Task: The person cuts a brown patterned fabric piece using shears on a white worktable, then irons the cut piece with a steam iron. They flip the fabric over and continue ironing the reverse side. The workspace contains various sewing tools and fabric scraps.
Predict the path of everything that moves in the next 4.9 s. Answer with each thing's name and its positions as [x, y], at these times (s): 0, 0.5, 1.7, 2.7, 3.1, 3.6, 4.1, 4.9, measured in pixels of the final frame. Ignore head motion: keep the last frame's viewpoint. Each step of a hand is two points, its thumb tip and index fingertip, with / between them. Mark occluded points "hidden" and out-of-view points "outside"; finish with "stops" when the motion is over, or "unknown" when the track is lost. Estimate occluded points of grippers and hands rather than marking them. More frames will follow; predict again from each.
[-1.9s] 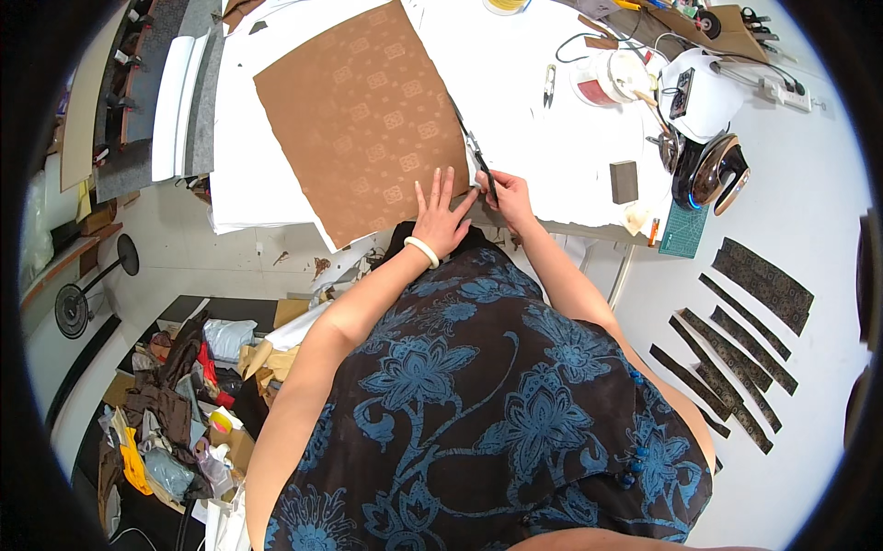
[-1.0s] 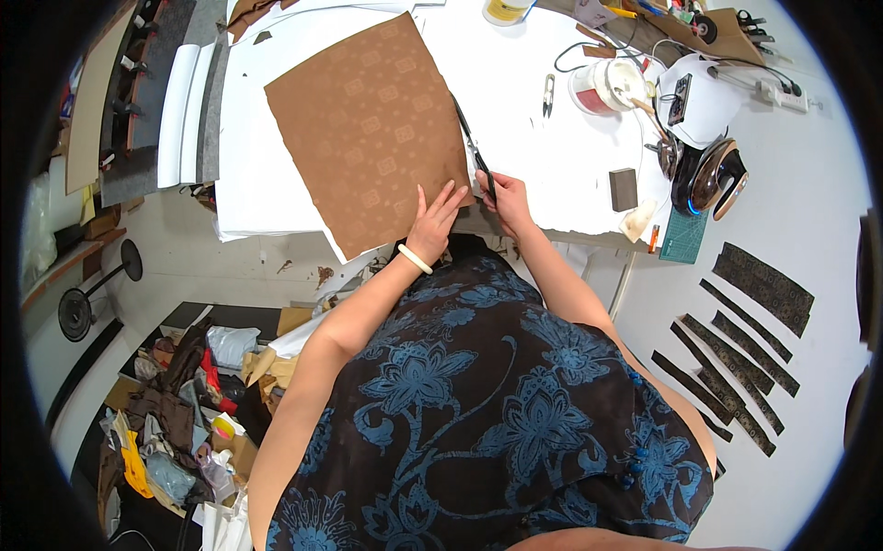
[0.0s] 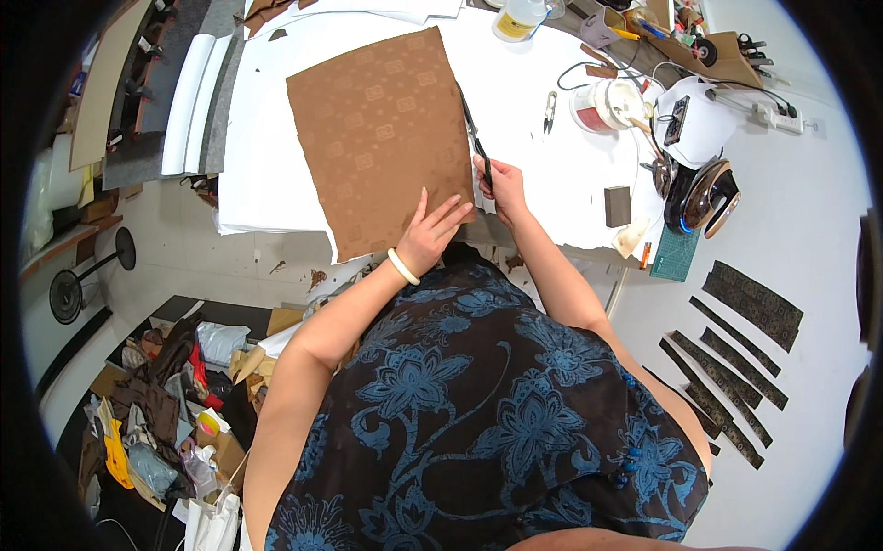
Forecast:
large black-handled shears: [475, 136] [479, 126] [481, 128] [481, 132] [481, 122] [483, 113] [483, 103] [483, 90]
left hand: [451, 233]/[458, 225] [455, 237]/[462, 228] [455, 236]/[464, 227] [454, 236]/[463, 226] [456, 240]/[466, 228] [458, 242]/[469, 231] [456, 249]/[463, 241] [449, 258]/[456, 250]
right hand: [477, 156]/[481, 175] [480, 145]/[482, 164] [482, 147]/[488, 169] [481, 152]/[486, 173] [480, 139]/[482, 159] [479, 129]/[482, 147] [480, 116]/[482, 134] [477, 102]/[478, 118]

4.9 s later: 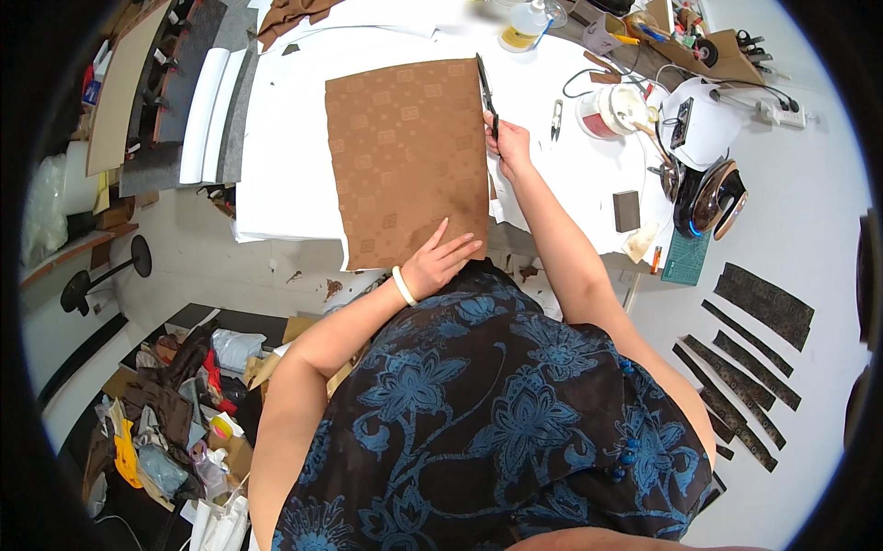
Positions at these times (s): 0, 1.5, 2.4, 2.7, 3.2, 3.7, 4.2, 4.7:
brown patterned fabric piece: [408, 161] [376, 140] [391, 106] [388, 105] [382, 98] [388, 118] stops
large black-handled shears: [490, 101] [603, 214] [536, 199] [530, 208] [519, 198] [506, 224] stops
left hand: [460, 265]/[468, 258] [449, 131]/[417, 108] [404, 166]/[406, 163] [461, 149]/[469, 158] [458, 123]/[456, 133] [471, 165]/[473, 172] stops
right hand: [484, 112]/[487, 128] [585, 251]/[590, 240] [539, 227]/[535, 232] [534, 237]/[530, 245] [527, 233]/[520, 234] [513, 258]/[506, 257] [505, 256]/[498, 258] [505, 251]/[499, 257]

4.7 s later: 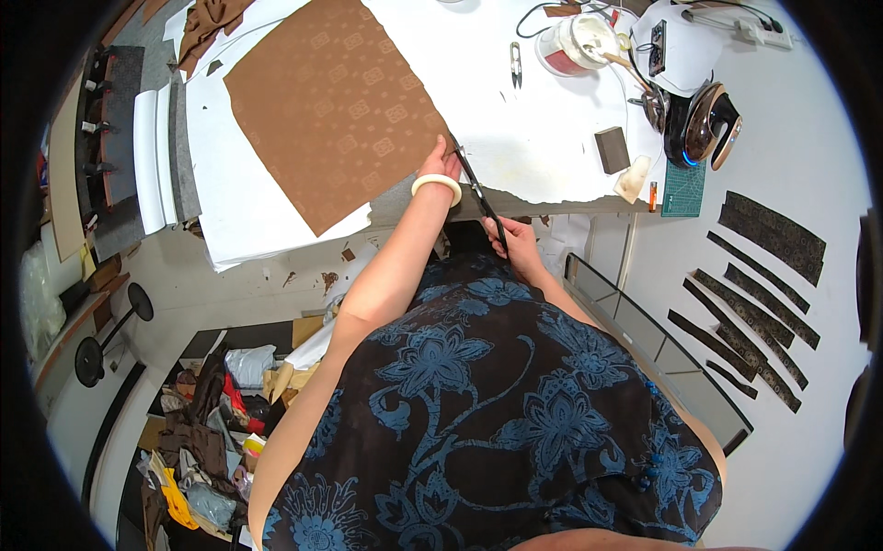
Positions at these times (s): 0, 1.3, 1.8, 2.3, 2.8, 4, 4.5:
large black-handled shears: [477, 190] [478, 186] [473, 176] [471, 175] [470, 162] [465, 157] [463, 149]
left hand: [439, 133]/[445, 140] [440, 132]/[446, 138] [445, 135]/[450, 140] [442, 137]/[448, 141] [447, 144]/[446, 148] [452, 150]/[450, 154] [453, 155]/[454, 162]
right hand: [488, 221]/[484, 227] [486, 223]/[482, 226] [479, 204]/[482, 218] [476, 208]/[475, 214] [479, 192]/[480, 205] [473, 187]/[472, 201] [471, 177]/[473, 193]

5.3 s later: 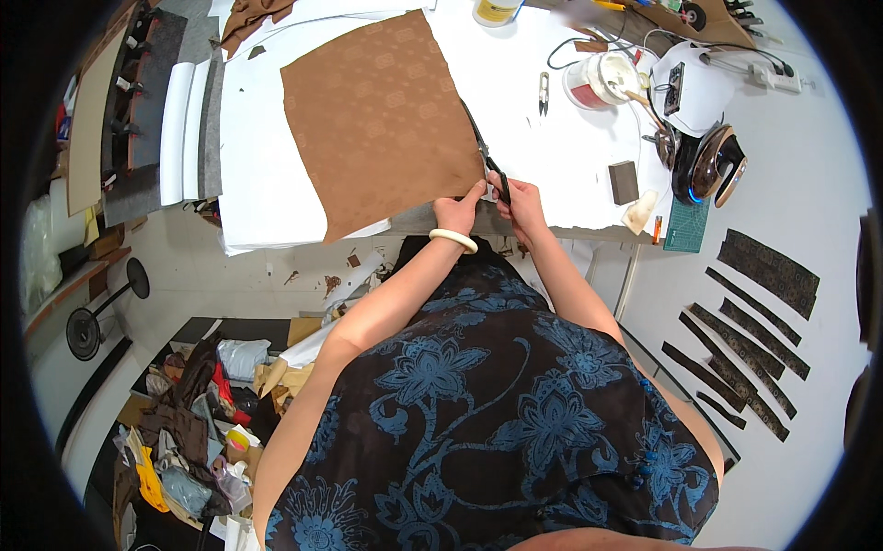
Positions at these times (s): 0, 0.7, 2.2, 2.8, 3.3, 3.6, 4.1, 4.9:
brown patterned fabric piece: [381, 125] [382, 130] [391, 132] [392, 133] [392, 135] [397, 137] [397, 137] [368, 126]
large black-handled shears: [486, 153] [487, 148] [480, 117] [476, 103] [475, 93] [472, 89] [468, 77] [474, 62]
left hand: [482, 183]/[473, 175] [490, 188]/[481, 182] [495, 208]/[481, 193] [492, 211]/[478, 196] [493, 215]/[479, 199] [496, 219]/[484, 203] [495, 220]/[485, 205] [464, 204]/[468, 213]
right hand: [493, 175]/[495, 194] [490, 167]/[490, 186] [483, 134]/[486, 154] [479, 120]/[485, 140] [477, 112]/[483, 129] [473, 107]/[475, 122] [468, 93]/[475, 111] [480, 87]/[481, 100]

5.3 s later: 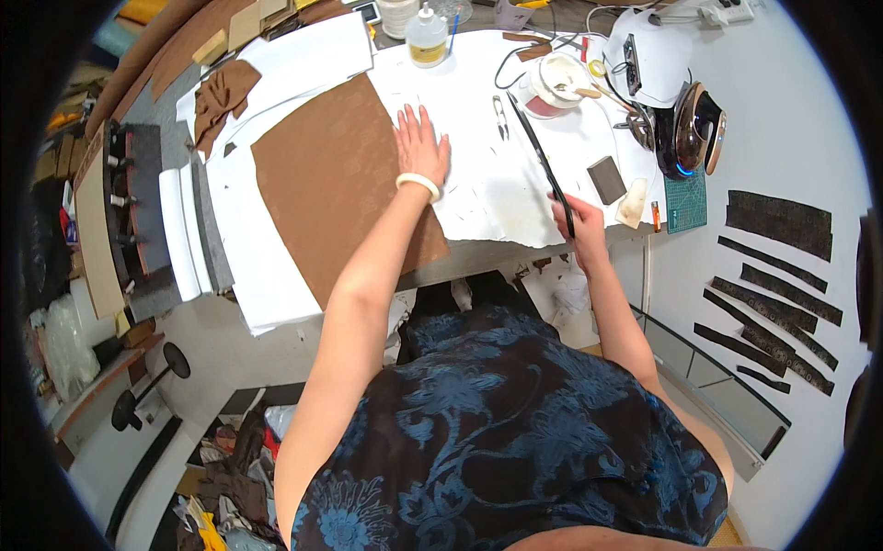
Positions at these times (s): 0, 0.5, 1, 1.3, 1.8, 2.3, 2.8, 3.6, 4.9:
brown patterned fabric piece: [342, 189] [342, 189] [355, 213] [353, 203] [332, 174] [340, 180] [351, 179] [357, 179] [361, 181]
large black-handled shears: [544, 161] [613, 223] [571, 209] [556, 203] [517, 224] [489, 249] [488, 244] [487, 241] [487, 232]
left hand: [446, 141]/[419, 113] [492, 187]/[492, 178] [322, 130]/[314, 121] [330, 116]/[341, 110] [424, 171]/[401, 145] [426, 209]/[433, 218] [455, 199]/[453, 202] stops
right hand: [550, 206]/[547, 198] [603, 262]/[603, 251] [568, 245]/[582, 232] [555, 241]/[568, 227] [526, 258]/[527, 253] [507, 278]/[499, 279] [500, 281]/[493, 278] [495, 275]/[489, 275] [494, 265]/[492, 273]

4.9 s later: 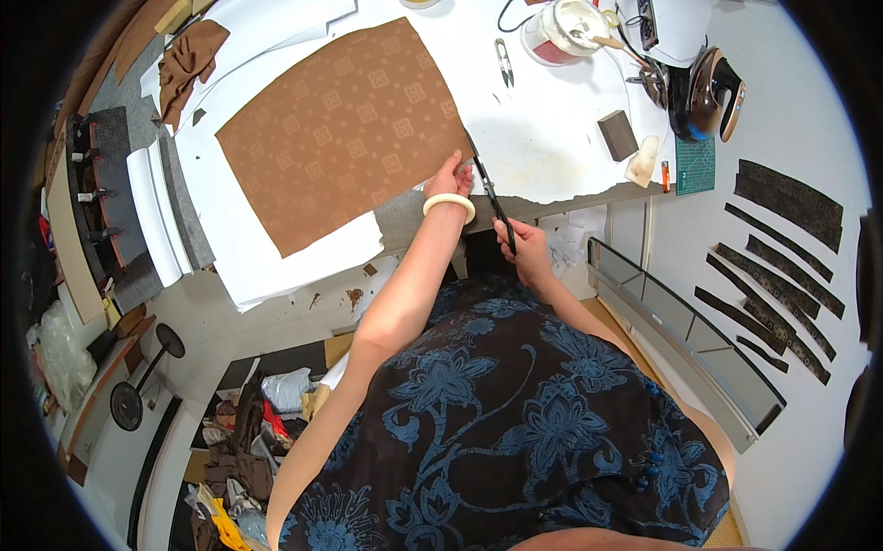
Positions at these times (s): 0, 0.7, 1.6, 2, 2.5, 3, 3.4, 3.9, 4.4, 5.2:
brown patterned fabric piece: [344, 134] [349, 136] [352, 143] [353, 146] [350, 152] [349, 151] [352, 150] [353, 151] [355, 153] [311, 138]
large black-handled shears: [488, 186] [486, 177] [483, 155] [482, 150] [480, 137] [480, 134] [479, 137] [479, 139] [498, 137] [606, 217]
left hand: [458, 152]/[454, 157] [463, 156]/[459, 160] [465, 163]/[465, 166] [466, 168]/[465, 170] [466, 172]/[465, 175] [465, 172]/[463, 173] [469, 174]/[466, 175] [469, 176]/[469, 178] [461, 185]/[468, 196] [527, 178]/[526, 147]
right hand: [497, 222]/[495, 231] [491, 210]/[486, 216] [488, 187]/[487, 202] [491, 179]/[489, 197] [490, 160]/[492, 181] [493, 159]/[492, 178] [484, 163]/[482, 180] [482, 167]/[478, 182] [500, 171]/[499, 183] [595, 260]/[615, 246]

